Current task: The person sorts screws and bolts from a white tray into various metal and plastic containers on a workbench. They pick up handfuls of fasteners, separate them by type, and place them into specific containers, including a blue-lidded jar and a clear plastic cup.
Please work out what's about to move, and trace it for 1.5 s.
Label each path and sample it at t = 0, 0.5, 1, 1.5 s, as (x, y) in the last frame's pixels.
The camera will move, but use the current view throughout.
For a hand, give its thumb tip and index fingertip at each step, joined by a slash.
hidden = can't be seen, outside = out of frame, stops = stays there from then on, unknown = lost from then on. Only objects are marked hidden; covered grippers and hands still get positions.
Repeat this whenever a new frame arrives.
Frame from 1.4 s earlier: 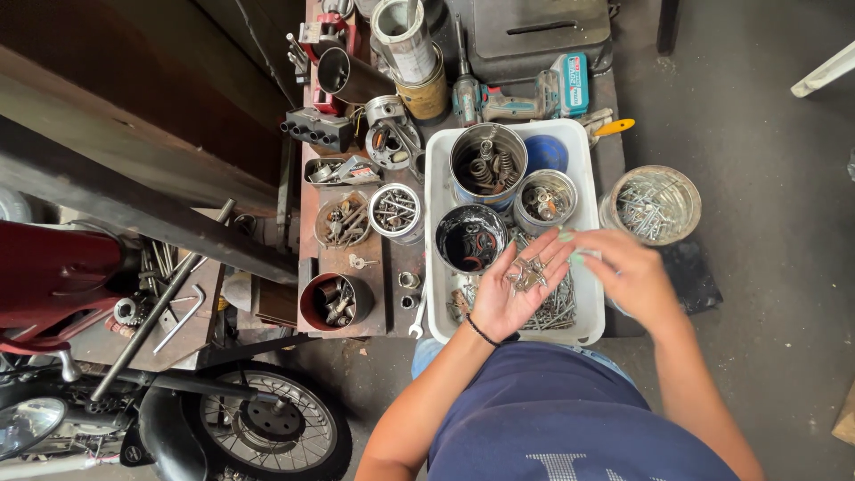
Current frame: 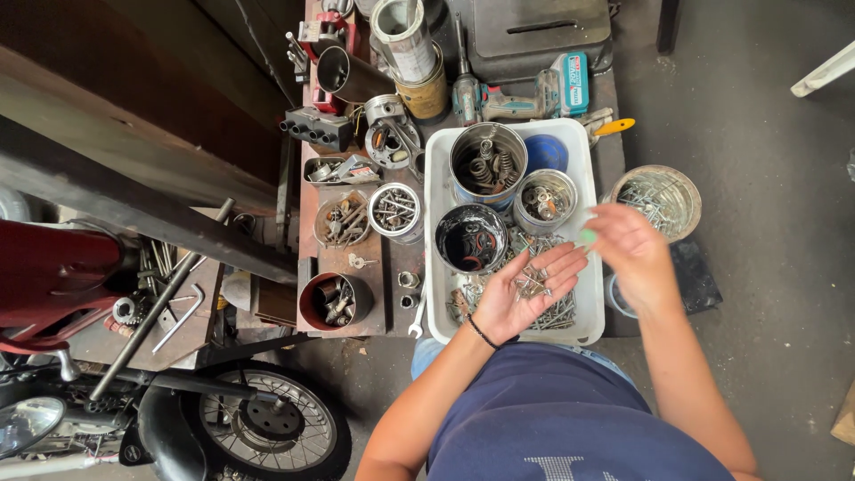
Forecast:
right hand: (589, 239)/(597, 207) (682, 216)/(676, 192) (573, 255)/(572, 245) (591, 242)/(579, 236)

